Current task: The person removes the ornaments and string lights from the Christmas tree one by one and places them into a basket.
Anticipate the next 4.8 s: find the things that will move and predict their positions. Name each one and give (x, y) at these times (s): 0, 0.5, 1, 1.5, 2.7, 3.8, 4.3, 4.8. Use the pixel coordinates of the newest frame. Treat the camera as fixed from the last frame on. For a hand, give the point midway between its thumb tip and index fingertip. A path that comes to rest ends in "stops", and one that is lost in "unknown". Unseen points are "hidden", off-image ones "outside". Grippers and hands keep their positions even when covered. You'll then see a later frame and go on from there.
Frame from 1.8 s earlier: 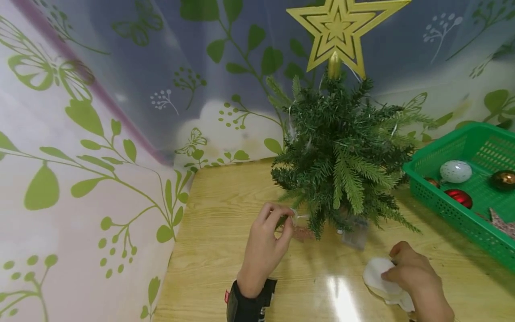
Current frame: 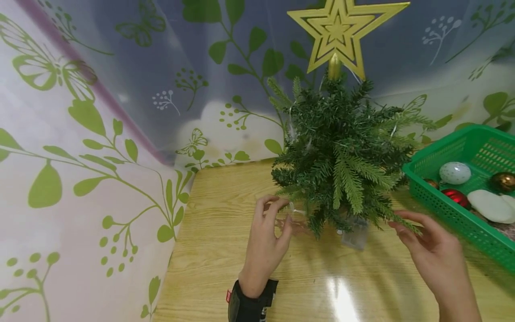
pink glitter star ornament: (302, 231) (303, 236) (317, 241) (339, 252) (342, 258) (416, 267) (413, 260) (415, 259)
left hand: (289, 207) (292, 209) (304, 222) (330, 231) (310, 219) (308, 217) (314, 223) (316, 226)
right hand: (386, 215) (388, 214) (366, 224) (343, 228) (347, 233) (425, 227) (419, 229) (416, 227)

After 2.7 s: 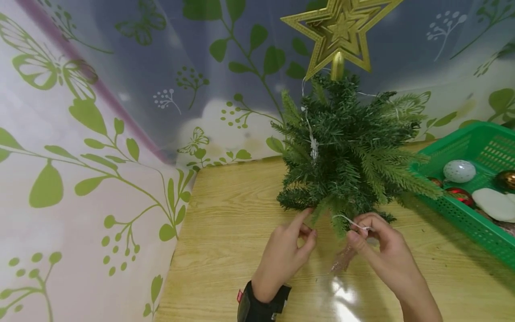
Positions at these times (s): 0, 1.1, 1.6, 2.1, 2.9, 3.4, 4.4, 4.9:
pink glitter star ornament: (344, 258) (420, 266) (417, 260) (418, 258) (416, 272) (451, 245) (451, 236) (502, 216)
left hand: (313, 218) (311, 216) (317, 222) (319, 225) (320, 227) stops
right hand: (350, 233) (429, 226) (423, 229) (420, 226) (422, 250) (478, 219) (471, 229) (487, 224)

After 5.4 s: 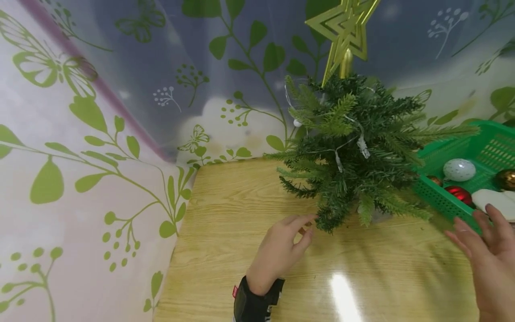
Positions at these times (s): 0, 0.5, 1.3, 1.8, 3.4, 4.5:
pink glitter star ornament: (507, 221) outside stops
gold star tree topper: (347, 28) (347, 28) (347, 28) (347, 28) hidden outside
left hand: (313, 220) (290, 188) (315, 241) (327, 237) (275, 183) (277, 186)
right hand: (465, 217) (455, 212) (439, 206) (412, 204) unknown

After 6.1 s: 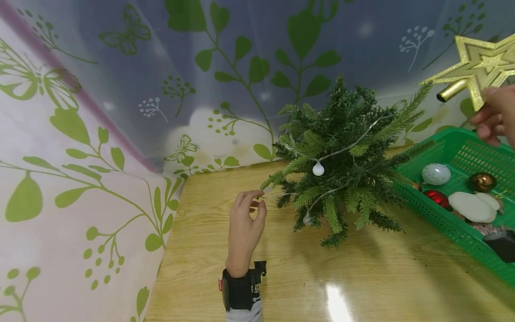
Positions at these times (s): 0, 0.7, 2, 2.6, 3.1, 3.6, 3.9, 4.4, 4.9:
gold star tree topper: hidden (462, 163) hidden (444, 201) stops
string lights: (330, 157) (330, 157) (330, 157) (332, 156) (341, 146) (354, 162) (358, 178) (334, 171) (334, 160)
left hand: (264, 196) (264, 196) (264, 197) (264, 197) (264, 197) (261, 193) (256, 191) (275, 152) (280, 174)

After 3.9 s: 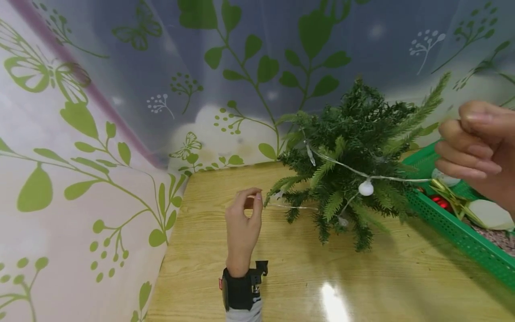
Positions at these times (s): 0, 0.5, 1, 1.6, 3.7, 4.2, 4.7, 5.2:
string lights: (366, 179) (343, 172) (342, 161) (364, 154) (381, 175) (390, 168) (403, 175) (434, 181)
small Christmas tree: (350, 164) (350, 164) (348, 163) (344, 160) (339, 160) (338, 162) (330, 165) (331, 169)
left hand: (262, 190) (282, 151) (286, 173) (286, 182) (287, 196) (276, 198) (270, 177) (283, 202)
right hand: (462, 132) (357, 186) (367, 174) (408, 161) (410, 168) (410, 172) (448, 172) (462, 184)

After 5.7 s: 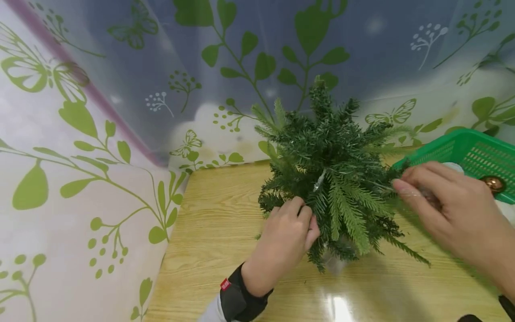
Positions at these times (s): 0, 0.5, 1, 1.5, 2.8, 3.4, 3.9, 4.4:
string lights: (386, 186) (372, 179) (361, 166) (360, 164) (369, 171) (401, 190) (348, 200) (351, 200)
small Christmas tree: (328, 173) (331, 169) (328, 161) (328, 160) (328, 164) (334, 162) stops
left hand: (307, 215) (321, 217) (338, 206) (264, 147) (269, 191) (294, 199) (266, 172) (262, 187)
right hand: (393, 192) (380, 183) (375, 179) (375, 177) (420, 160) (448, 151) (361, 204) (362, 203)

